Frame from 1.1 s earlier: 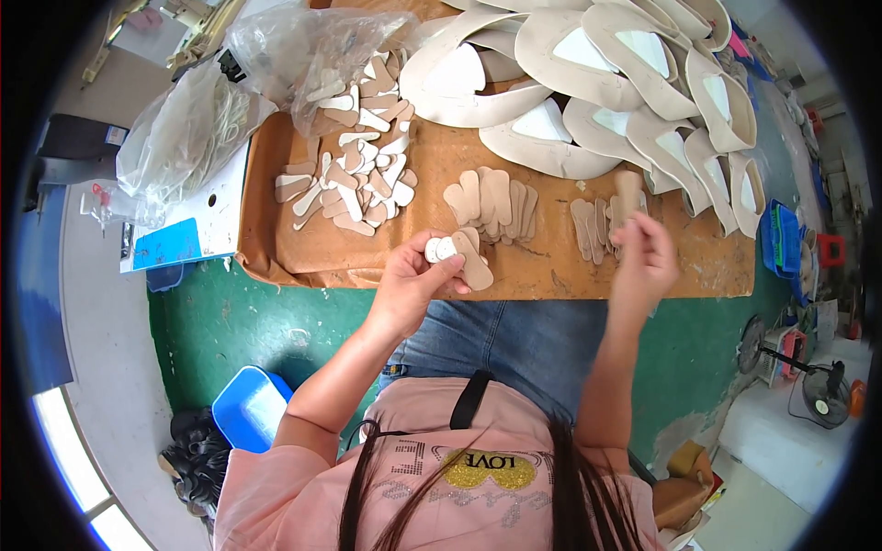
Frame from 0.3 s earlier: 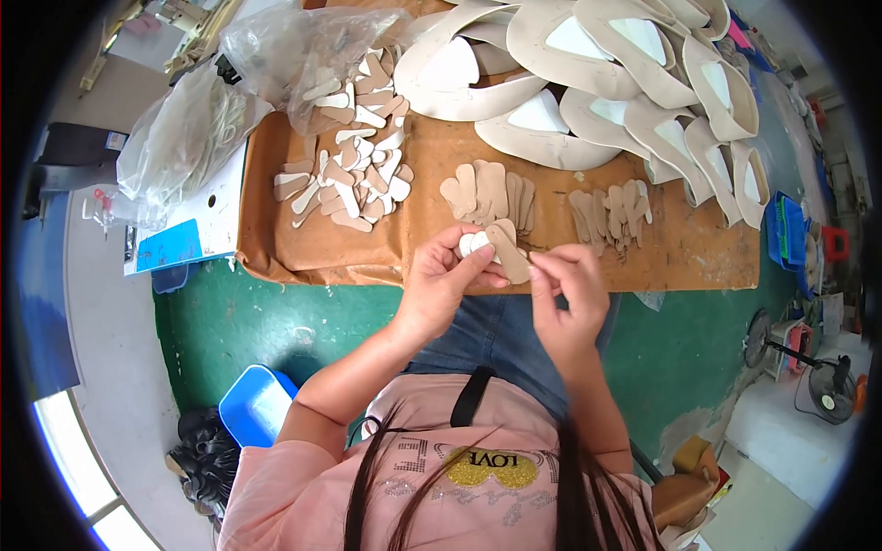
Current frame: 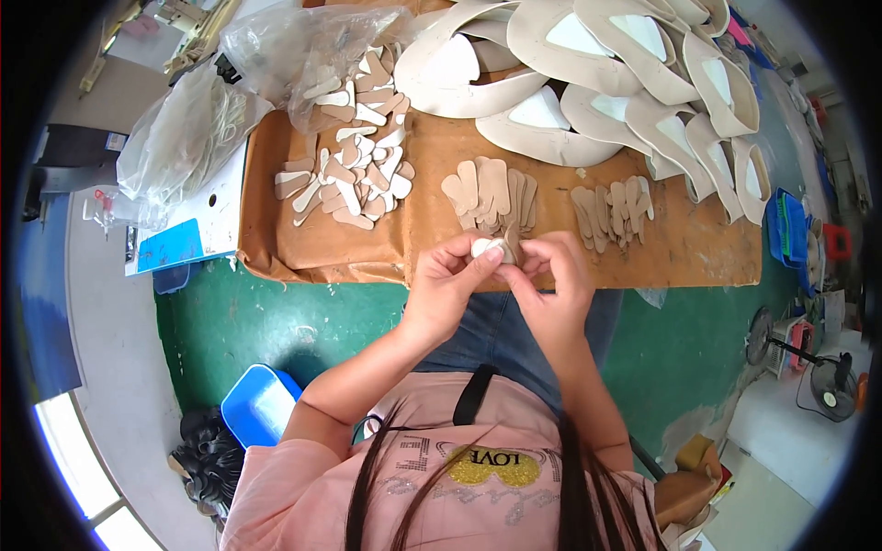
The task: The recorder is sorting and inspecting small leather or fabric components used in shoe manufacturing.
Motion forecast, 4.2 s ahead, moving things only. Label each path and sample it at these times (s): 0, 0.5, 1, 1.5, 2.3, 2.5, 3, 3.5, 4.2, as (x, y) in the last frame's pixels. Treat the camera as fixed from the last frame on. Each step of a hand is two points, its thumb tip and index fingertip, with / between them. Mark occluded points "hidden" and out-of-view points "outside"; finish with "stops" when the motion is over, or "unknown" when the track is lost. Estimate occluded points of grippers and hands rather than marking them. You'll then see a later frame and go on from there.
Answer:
bunch of small tan and white leather pieces: (485, 249) (425, 235) (438, 255) (432, 250) (453, 255) (454, 258) (456, 259) (434, 249) (452, 256)
tan teardrop-shaped leather piece: (511, 244) (579, 243) (524, 250) (514, 222) hidden hidden hidden hidden hidden
tan teardrop-shaped leather piece: hidden (452, 240) (463, 269) (457, 257) (478, 266) (477, 273) (481, 272) (636, 208) (516, 255)
left hand: (496, 254)/(505, 253) (427, 234)/(441, 236) (440, 257)/(441, 254) (434, 247)/(432, 249) (457, 252)/(454, 257) (458, 255)/(455, 266) (459, 251)/(457, 270) (433, 235)/(430, 249) (460, 245)/(446, 262)
right hand: (503, 267)/(528, 255) (582, 240)/(586, 247) (544, 266)/(539, 268) (533, 242)/(532, 236) (493, 243)/(484, 229) (487, 250)/(478, 242) (511, 227)/(486, 242) (657, 194)/(656, 191) (523, 246)/(525, 242)

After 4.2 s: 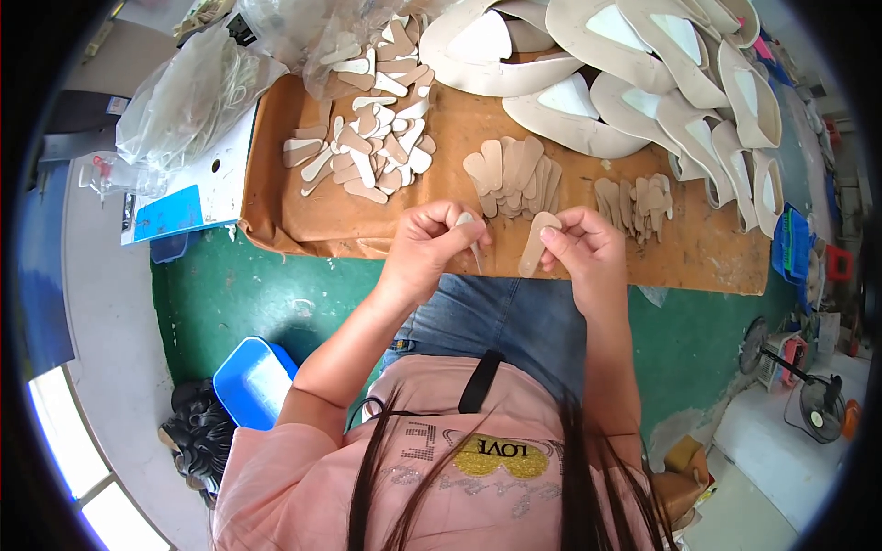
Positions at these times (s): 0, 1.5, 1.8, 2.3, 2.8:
bunch of small tan and white leather pieces: (471, 238) (495, 221) stops
tan teardrop-shaped leather piece: (537, 242) (521, 172) (545, 178) (534, 172) (525, 168)
left hand: (480, 227)/(465, 244) (489, 226)/(491, 192) stops
right hand: (545, 234)/(547, 230) (534, 172)/(543, 159) (556, 176)/(564, 165) (545, 170)/(552, 157) (549, 186)/(555, 180)

